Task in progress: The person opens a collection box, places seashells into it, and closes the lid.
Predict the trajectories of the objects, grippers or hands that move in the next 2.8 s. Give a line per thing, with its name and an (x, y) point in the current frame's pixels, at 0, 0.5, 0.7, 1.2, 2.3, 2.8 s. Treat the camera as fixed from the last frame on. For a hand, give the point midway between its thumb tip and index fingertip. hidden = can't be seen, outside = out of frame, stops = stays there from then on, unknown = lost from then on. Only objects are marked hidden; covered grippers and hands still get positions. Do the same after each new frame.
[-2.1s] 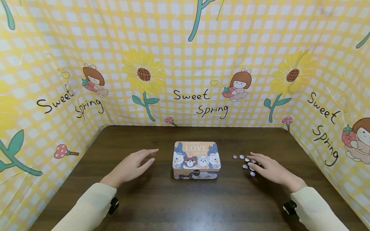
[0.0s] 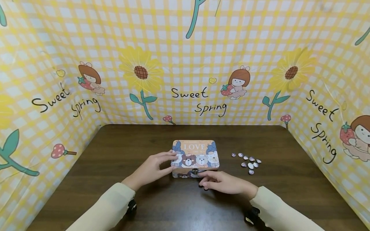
right hand: (191, 178) (190, 179) (188, 179) (185, 178) (185, 173) (185, 169)

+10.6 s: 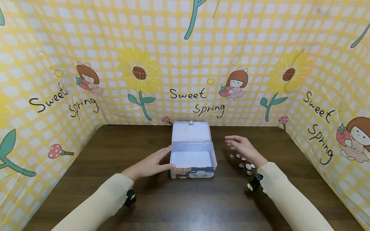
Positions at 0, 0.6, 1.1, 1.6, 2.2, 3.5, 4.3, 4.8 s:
small purple-white seashell: (238, 156) (238, 156) (238, 156) (238, 156) (237, 153) (213, 141) (194, 147) (189, 153)
right hand: (217, 139) (225, 148) (227, 155) (227, 156) (226, 152) (204, 141) (185, 147) (179, 153)

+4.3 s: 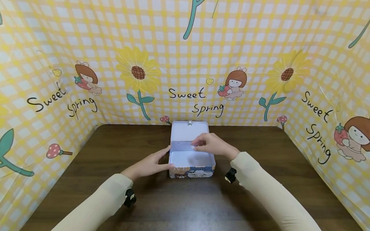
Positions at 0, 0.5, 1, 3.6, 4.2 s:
small purple-white seashell: (193, 147) (187, 153) (179, 161) stops
right hand: (184, 147) (178, 153) (177, 155) (218, 154) (219, 154)

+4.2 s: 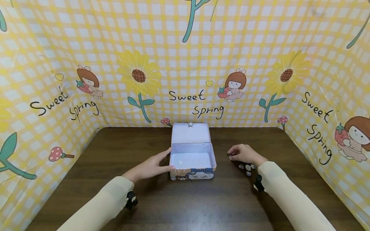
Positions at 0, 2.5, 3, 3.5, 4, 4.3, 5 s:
small purple-white seashell: (231, 157) (206, 147) (196, 151) (191, 153) hidden hidden (192, 158)
right hand: (219, 156) (195, 149) (185, 152) (181, 155) (178, 157) (179, 156) (192, 151)

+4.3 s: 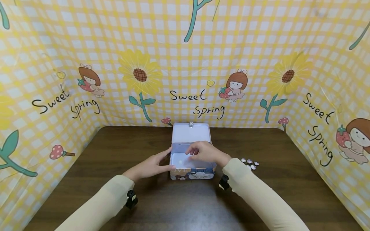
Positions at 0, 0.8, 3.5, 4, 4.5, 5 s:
small purple-white seashell: (243, 160) hidden (243, 157) (237, 152) (224, 150) (208, 152)
right hand: (179, 156) (193, 151) (231, 156) (225, 151) (212, 150) (197, 152)

